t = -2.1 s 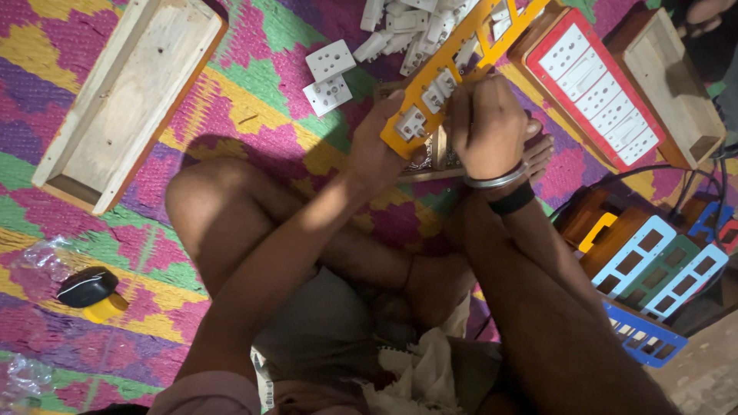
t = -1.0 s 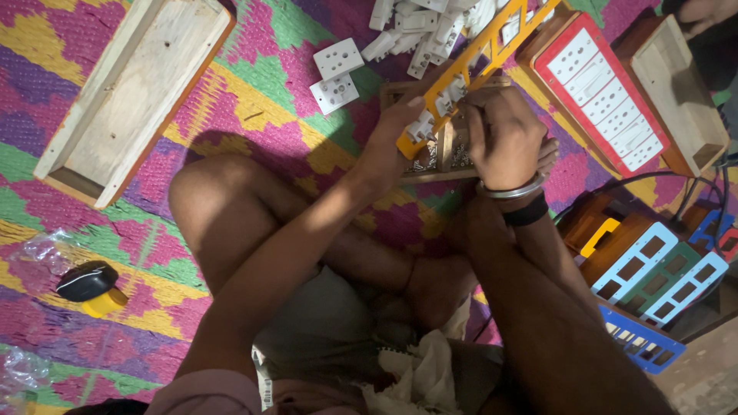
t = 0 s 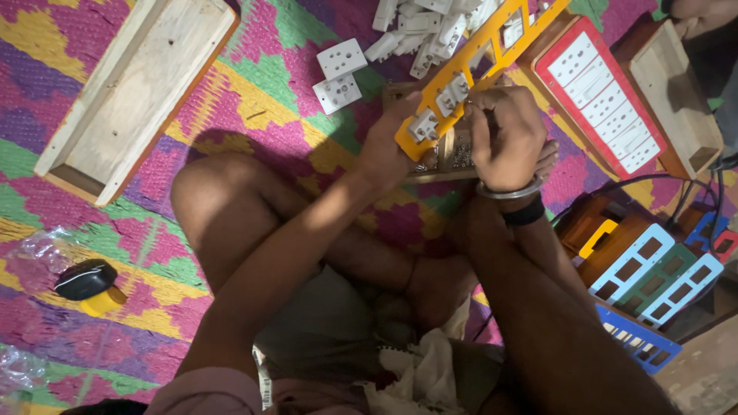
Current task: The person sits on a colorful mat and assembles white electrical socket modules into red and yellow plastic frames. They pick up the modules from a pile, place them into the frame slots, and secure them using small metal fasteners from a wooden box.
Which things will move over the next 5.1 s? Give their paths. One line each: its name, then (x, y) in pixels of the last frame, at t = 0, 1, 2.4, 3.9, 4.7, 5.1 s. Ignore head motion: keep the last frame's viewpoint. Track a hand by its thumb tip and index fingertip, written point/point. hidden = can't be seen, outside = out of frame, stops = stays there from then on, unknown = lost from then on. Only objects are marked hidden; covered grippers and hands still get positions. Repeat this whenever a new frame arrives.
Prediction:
yellow plastic switchboard frame: (482, 58) (470, 44) (465, 44) (480, 60) stops
left hand: (436, 123)/(441, 85) (392, 73)/(435, 76) (397, 68)/(433, 66) (418, 89)/(453, 89) stops
right hand: (475, 108)/(480, 99) (465, 143)/(461, 109) (461, 150)/(461, 142) (465, 119)/(468, 119) (464, 120)/(464, 114) (465, 122)/(464, 114)

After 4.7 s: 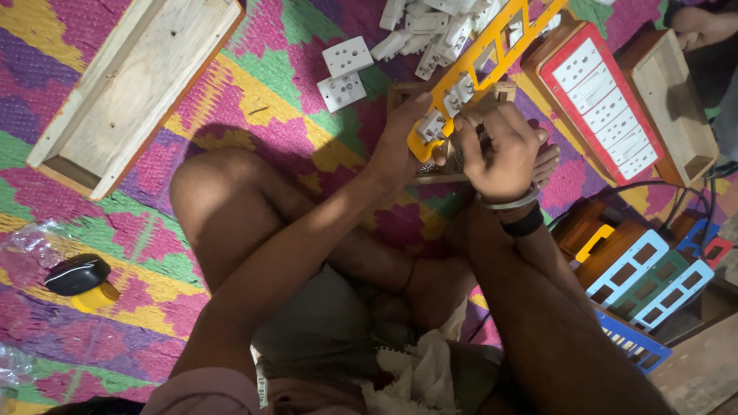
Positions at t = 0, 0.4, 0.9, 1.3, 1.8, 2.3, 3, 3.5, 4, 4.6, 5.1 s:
yellow plastic switchboard frame: (487, 61) (487, 61) (490, 63) (493, 65) (473, 40) (472, 39) (466, 29) (484, 50) (502, 76) (506, 75) (515, 77)
left hand: (423, 92)/(455, 93) (422, 89)/(456, 94) (423, 88)/(456, 100) (445, 122)/(449, 93) (404, 64)/(451, 71) (407, 64)/(451, 72) (395, 62)/(434, 54) (418, 72)/(448, 74) (447, 110)/(468, 82) (450, 119)/(468, 85) (456, 123)/(473, 90)
right hand: (468, 123)/(468, 117) (468, 124)/(468, 116) (471, 120)/(474, 122) (480, 116)/(478, 125) (464, 149)/(462, 116) (468, 150)/(468, 110) (465, 156)/(462, 139) (469, 145)/(470, 141) (494, 102)/(493, 96) (493, 96)/(496, 97) (503, 91)/(506, 99)

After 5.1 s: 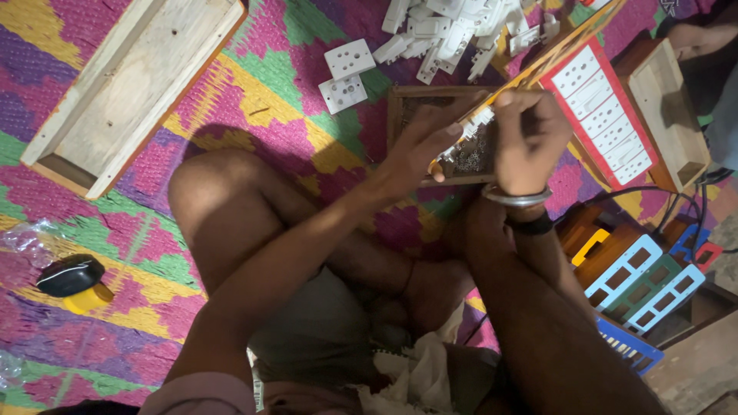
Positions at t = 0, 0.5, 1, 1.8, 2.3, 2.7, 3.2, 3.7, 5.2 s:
yellow plastic switchboard frame: (515, 83) (523, 84) (525, 87) (491, 61) (495, 76) (504, 80) (513, 74) (521, 80) (390, 4)
left hand: (457, 127)/(474, 95) (455, 133)/(474, 100) (460, 133)/(478, 105) (434, 87)/(454, 79) (441, 102)/(452, 92) (448, 116)/(452, 102) (453, 115)/(458, 105) (457, 124)/(463, 113) (381, 68)/outside
right hand: (503, 97)/(506, 105) (506, 103)/(523, 113) (511, 107)/(529, 112) (462, 156)/(461, 143) (475, 142)/(479, 137) (475, 120)/(479, 116) (478, 118)/(482, 114) (489, 108)/(498, 105) (496, 50)/(491, 64)

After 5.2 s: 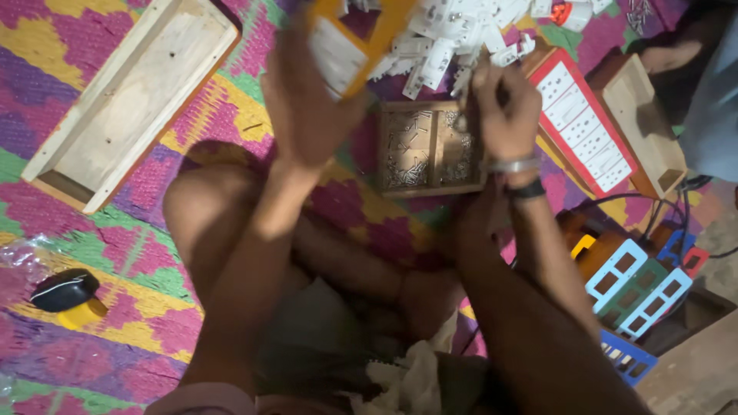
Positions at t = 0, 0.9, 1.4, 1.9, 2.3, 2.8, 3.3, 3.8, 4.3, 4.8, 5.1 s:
yellow plastic switchboard frame: (375, 29) (474, 74) (455, 41) (455, 47) (452, 52) (456, 58) (461, 73) (466, 81) (467, 87) (468, 88) (458, 62)
white socket module: hidden (437, 94) (418, 63) (419, 67) (417, 71) (422, 74) (429, 88) (434, 94) (438, 99) (440, 103) (429, 80)
left hand: (369, 87)/(316, 17) (397, 136)/(395, 56) (390, 117)/(366, 37) (393, 118)/(370, 38) (394, 122)/(372, 43) (401, 118)/(376, 47) (390, 134)/(386, 56) (390, 134)/(393, 63) (396, 133)/(400, 68) (398, 125)/(402, 71) (396, 123)/(383, 55)
right hand: (477, 69)/(473, 82) (443, 104)/(454, 57) (425, 156)/(427, 139) (407, 177)/(396, 160) (414, 176)/(408, 158) (415, 176)/(407, 167) (463, 125)/(461, 120) (460, 129)/(461, 123) (454, 127)/(456, 119) (451, 125)/(459, 122) (435, 140)/(439, 134)

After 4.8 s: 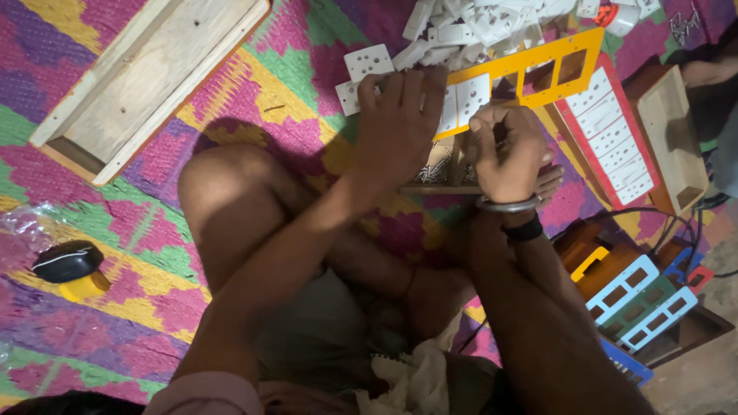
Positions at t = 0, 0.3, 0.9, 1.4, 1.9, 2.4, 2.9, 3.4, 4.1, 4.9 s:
yellow plastic switchboard frame: (504, 85) (497, 57) (490, 53) (492, 56) (508, 101) (512, 111) (508, 97) (520, 101) (463, 45) (492, 65)
white socket module: (473, 98) (464, 73) (457, 69) (460, 70) (475, 112) (477, 127) (477, 108) (487, 114) (458, 62) (478, 86)
left hand: (425, 117)/(438, 62) (422, 115)/(419, 42) (412, 113)/(412, 37) (413, 106)/(416, 39) (425, 129)/(444, 73) (432, 136)/(454, 88) (429, 140)/(439, 79) (437, 157)/(488, 128) (427, 122)/(437, 48) (436, 141)/(456, 73)
right hand: (478, 122)/(487, 120) (458, 136)/(464, 130) (440, 146)/(449, 141) (436, 149)/(444, 142) (503, 119)/(501, 109) (491, 117)/(497, 109) (531, 108)/(530, 127) (539, 112)/(560, 127) (468, 169)/(467, 162) (502, 104)/(497, 101)

